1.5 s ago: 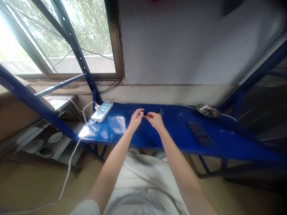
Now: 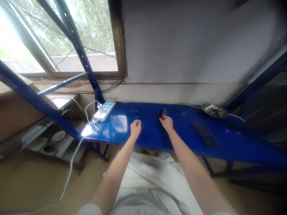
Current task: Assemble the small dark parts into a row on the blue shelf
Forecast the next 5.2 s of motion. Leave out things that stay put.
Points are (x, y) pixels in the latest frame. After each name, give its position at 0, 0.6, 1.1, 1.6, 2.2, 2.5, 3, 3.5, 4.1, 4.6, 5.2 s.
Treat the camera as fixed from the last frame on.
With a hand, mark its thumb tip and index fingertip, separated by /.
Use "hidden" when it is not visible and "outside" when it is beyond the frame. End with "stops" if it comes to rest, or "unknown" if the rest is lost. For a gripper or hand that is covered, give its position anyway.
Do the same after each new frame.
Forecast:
small dark part with metal tip: (137, 114) (137, 114) (137, 114) (137, 114) (138, 114) (146, 112) (145, 114) (144, 114) (145, 112) (144, 113) (152, 116)
left hand: (140, 122)/(142, 122) (140, 122)/(142, 123) (139, 122)/(142, 123) (133, 114)/(131, 110) (138, 113)/(139, 114) (143, 107)/(144, 113) (141, 110)/(143, 119) (141, 111)/(140, 118) (145, 112)/(145, 111) (145, 112)/(144, 113) (154, 116)/(152, 117)
right hand: (160, 118)/(160, 119) (164, 120)/(164, 120) (163, 119)/(164, 120) (163, 120)/(165, 121) (158, 119)/(159, 120) (155, 109)/(153, 119) (148, 109)/(150, 119) (147, 110)/(151, 119) (150, 110)/(151, 118) (149, 115)/(147, 113) (165, 118)/(165, 118)

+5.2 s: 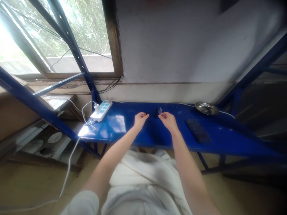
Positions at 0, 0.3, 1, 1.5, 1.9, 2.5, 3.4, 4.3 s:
small dark part with metal tip: (147, 115) (152, 116) (155, 118) (155, 118) (154, 119) (152, 119) (137, 116) (142, 113)
left hand: (149, 115)/(147, 115) (155, 118)/(153, 117) (157, 118)/(156, 118) (157, 119)/(155, 119) (156, 119)/(158, 116) (152, 119)/(152, 119) (138, 115)/(138, 115) (140, 116)/(142, 109)
right hand: (159, 116)/(160, 116) (163, 119)/(163, 119) (161, 119)/(161, 120) (161, 120)/(161, 121) (161, 120)/(161, 121) (161, 120)/(161, 121) (147, 116)/(146, 118) (143, 116)/(144, 117)

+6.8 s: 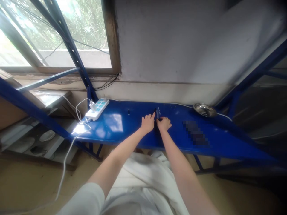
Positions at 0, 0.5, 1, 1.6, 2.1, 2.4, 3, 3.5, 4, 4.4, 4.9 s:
small dark part with metal tip: (157, 119) (157, 119) (155, 119) (154, 120) (153, 120) (152, 118) (136, 112) (131, 112) stops
left hand: (153, 120)/(154, 113) (151, 117)/(152, 117) (150, 116)/(151, 115) (150, 118)/(151, 114) (152, 119)/(152, 119) (150, 118)/(149, 115) (127, 118)/(128, 117) (126, 118)/(127, 117) (126, 118)/(127, 118) (127, 119)/(128, 117) (128, 119)/(130, 117)
right hand: (158, 119)/(160, 119) (158, 118)/(158, 119) (157, 119)/(156, 119) (155, 119)/(154, 118) (154, 120)/(154, 119) (154, 119)/(154, 119) (134, 115)/(135, 115) (131, 114)/(132, 115) (133, 115)/(133, 113) (162, 115)/(162, 114) (158, 117)/(159, 117)

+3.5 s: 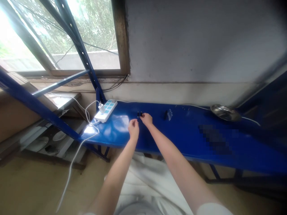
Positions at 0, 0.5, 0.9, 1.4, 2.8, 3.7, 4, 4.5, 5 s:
small dark part with metal tip: hidden hidden (169, 118) (169, 119) (169, 118) (167, 120) (167, 120) (166, 119) (159, 120)
left hand: (136, 121)/(137, 120) (136, 121)/(137, 120) (137, 122)/(138, 120) (139, 122)/(140, 121) (163, 117)/(164, 116) (162, 116)/(163, 114) (162, 119)/(167, 113) (165, 119)/(166, 118) (143, 121)/(143, 120)
right hand: (141, 117)/(141, 117) (143, 117)/(142, 116) (175, 118)/(175, 116) (170, 120)/(171, 120) (170, 120)/(170, 119) (167, 120)/(167, 120) (167, 119)/(166, 120) (166, 120)/(166, 120) (158, 120)/(156, 119)

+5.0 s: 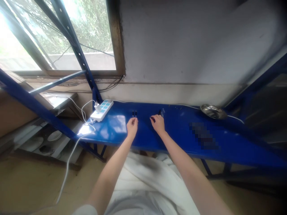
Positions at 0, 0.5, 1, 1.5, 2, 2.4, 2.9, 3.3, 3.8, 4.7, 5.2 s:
small dark part with metal tip: (152, 118) (139, 114) stops
left hand: (137, 119)/(137, 119) (135, 120)/(136, 120) (134, 120)/(136, 121) (135, 121)/(136, 121) (135, 121)/(136, 121) (144, 124)/(146, 123) (159, 118)/(162, 110) (158, 116)/(159, 116) (160, 114)/(162, 112) (160, 117)/(161, 116) (160, 118)/(161, 117)
right hand: (151, 118)/(150, 118) (140, 116)/(139, 116) (139, 117)/(140, 117) (164, 118)/(163, 118) (162, 117)/(162, 117) (163, 118)/(162, 119) (163, 119)/(164, 119) (163, 119)/(163, 120) (162, 119)/(162, 120) (160, 119)/(160, 121) (159, 119)/(160, 122)

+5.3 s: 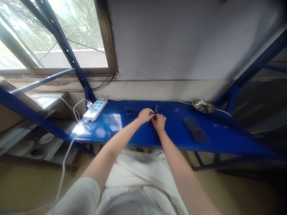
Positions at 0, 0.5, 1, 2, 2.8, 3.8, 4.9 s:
small dark part with metal tip: (153, 115) (153, 117) (151, 115) (136, 111) stops
left hand: (154, 115)/(154, 114) (144, 116)/(144, 114) (134, 118)/(133, 116) (133, 119)/(133, 118) (134, 119)/(134, 119) (134, 119)/(135, 119) (153, 114)/(154, 106)
right hand: (153, 116)/(154, 118) (153, 116)/(153, 118) (149, 115)/(150, 116) (136, 114)/(137, 114) (158, 113)/(158, 114) (156, 114)/(156, 114) (158, 115)/(158, 116)

